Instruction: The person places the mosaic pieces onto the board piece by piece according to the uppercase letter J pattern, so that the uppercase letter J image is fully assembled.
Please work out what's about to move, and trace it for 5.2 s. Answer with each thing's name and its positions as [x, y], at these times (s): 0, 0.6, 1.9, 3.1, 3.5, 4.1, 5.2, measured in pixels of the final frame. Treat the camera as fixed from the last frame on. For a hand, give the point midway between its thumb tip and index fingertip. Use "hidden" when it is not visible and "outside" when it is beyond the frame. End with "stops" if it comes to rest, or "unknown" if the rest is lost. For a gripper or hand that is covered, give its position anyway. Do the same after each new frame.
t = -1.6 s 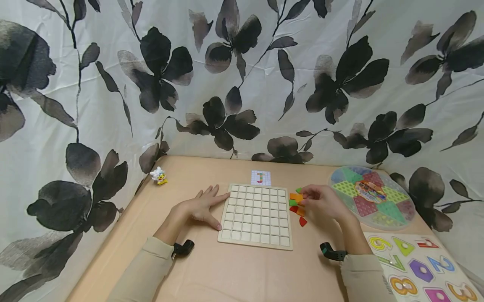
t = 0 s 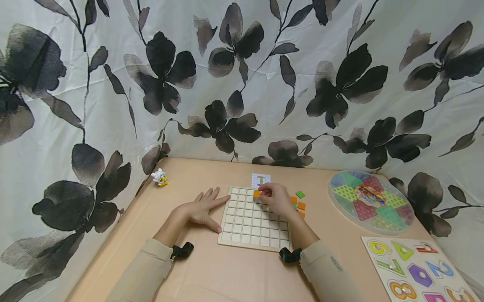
right hand: [256, 195] [251, 197] [250, 201] [270, 184] [284, 181] [295, 185] [298, 192]

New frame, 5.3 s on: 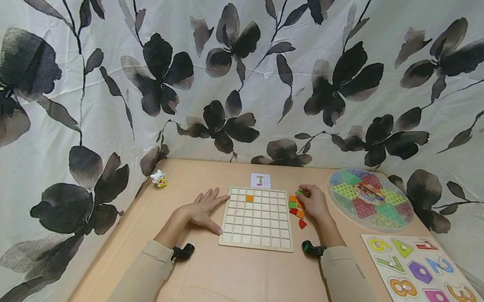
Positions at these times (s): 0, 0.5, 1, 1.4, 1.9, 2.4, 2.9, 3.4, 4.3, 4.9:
green square mosaic tile: [299, 194] [299, 193] [300, 193] [300, 192] [303, 191] [303, 188] [298, 185] [290, 182] [273, 183] [262, 187]
right hand: [298, 191] [298, 192] [298, 192] [299, 192] [301, 190] [303, 186] [298, 184] [290, 182] [273, 184] [261, 188]

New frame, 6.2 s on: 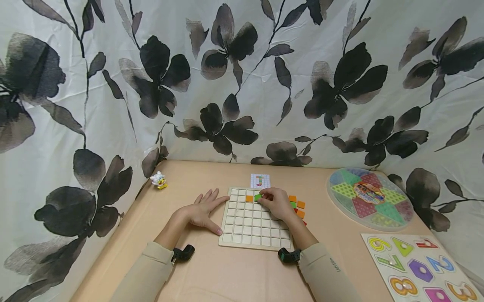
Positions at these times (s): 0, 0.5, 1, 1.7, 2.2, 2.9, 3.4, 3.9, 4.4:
right hand: [257, 198] [257, 199] [256, 200] [262, 192] [270, 185] [282, 183] [288, 190] [289, 195] [289, 197]

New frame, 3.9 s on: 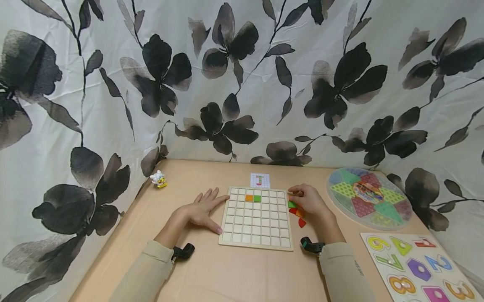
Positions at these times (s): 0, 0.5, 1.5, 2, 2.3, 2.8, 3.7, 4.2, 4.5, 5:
orange square mosaic tile: [291, 197] [291, 197] [291, 197] [291, 197] [291, 197] [290, 195] [280, 189] [272, 190] [269, 192] [267, 196]
right hand: [289, 195] [289, 197] [289, 196] [290, 196] [290, 196] [290, 193] [280, 188] [273, 190] [269, 192] [266, 196]

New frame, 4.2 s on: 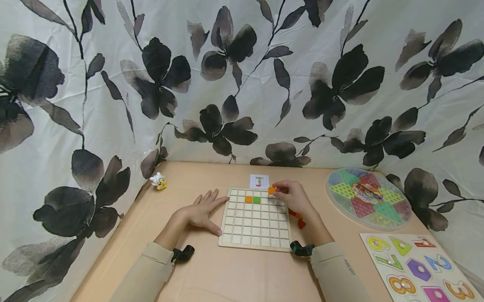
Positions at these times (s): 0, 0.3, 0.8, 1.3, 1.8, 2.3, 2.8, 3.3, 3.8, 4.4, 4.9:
orange square mosaic tile: [271, 190] [268, 192] [266, 196] [264, 198] stops
right hand: [272, 191] [268, 193] [265, 197] [263, 199] [264, 200] [264, 201] [264, 201] [266, 198] [268, 191] [279, 188] [286, 190]

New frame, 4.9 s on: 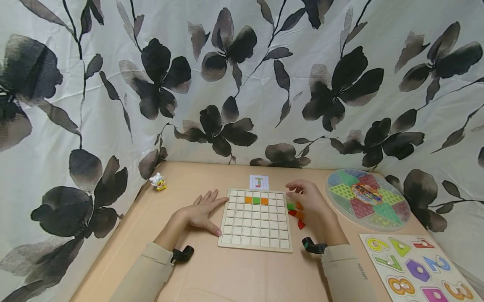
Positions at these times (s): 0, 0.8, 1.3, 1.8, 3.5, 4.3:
orange square mosaic tile: [299, 206] [299, 206] [299, 206] [299, 205] [288, 198] [279, 196]
right hand: [286, 191] [292, 197] [294, 204] [295, 205] [288, 197] [279, 196]

